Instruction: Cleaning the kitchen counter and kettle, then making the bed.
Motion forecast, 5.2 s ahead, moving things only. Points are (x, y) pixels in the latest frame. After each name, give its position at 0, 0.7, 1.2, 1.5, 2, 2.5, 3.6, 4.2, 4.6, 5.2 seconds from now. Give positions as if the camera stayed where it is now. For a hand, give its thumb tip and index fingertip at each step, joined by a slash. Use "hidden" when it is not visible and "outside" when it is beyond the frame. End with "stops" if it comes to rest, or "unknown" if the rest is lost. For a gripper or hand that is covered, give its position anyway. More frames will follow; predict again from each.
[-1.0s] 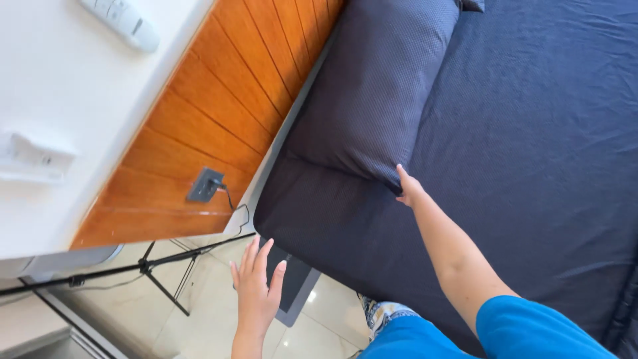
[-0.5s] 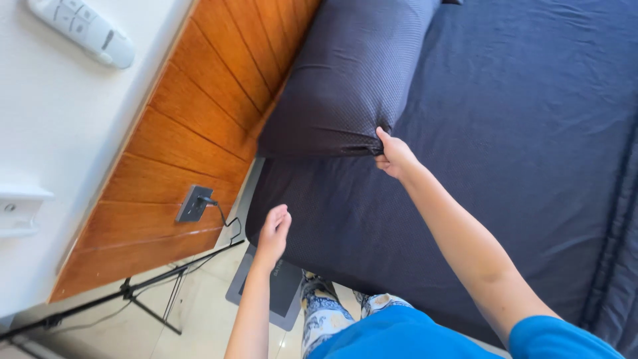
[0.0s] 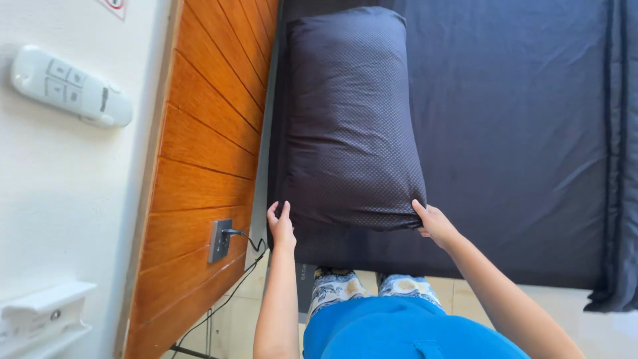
dark navy pillow: (351, 120) (348, 122) (353, 102) (350, 94) (351, 102) (348, 108) (346, 137) (380, 160) stops
left hand: (278, 201)/(276, 199) (344, 147)/(333, 130) (342, 111)/(321, 92) (351, 66)/(333, 43) (349, 68)/(328, 44) (317, 174)/(288, 154) (337, 211)/(328, 185) (405, 245)/(409, 210) (553, 344)/(581, 303) outside
right hand: (414, 202)/(411, 214) (354, 160)/(360, 140) (386, 125)/(403, 113) (367, 70)/(383, 50) (365, 73)/(380, 54) (394, 184)/(404, 170) (360, 213)/(367, 191) (490, 281)/(513, 267) outside outside

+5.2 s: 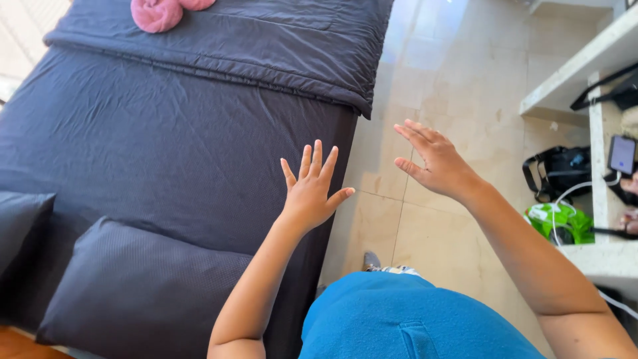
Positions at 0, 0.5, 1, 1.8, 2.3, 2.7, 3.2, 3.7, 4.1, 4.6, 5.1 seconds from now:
dark navy quilted comforter: (249, 45) (249, 45) (249, 45) (249, 45) (249, 45) (249, 45) (288, 36) (290, 24) (293, 22) outside outside
left hand: (353, 191)/(332, 148) (340, 222)/(331, 174) (354, 151)/(348, 111) (343, 35)/(327, 17) outside outside (280, 72)/(271, 84) (271, 87)/(273, 99) (305, 93)/(306, 104) (295, 69)/(285, 80) outside
right hand: (396, 163)/(397, 127) (378, 201)/(386, 163) (393, 122)/(402, 89) (398, 4)/outside outside outside outside outside outside outside outside

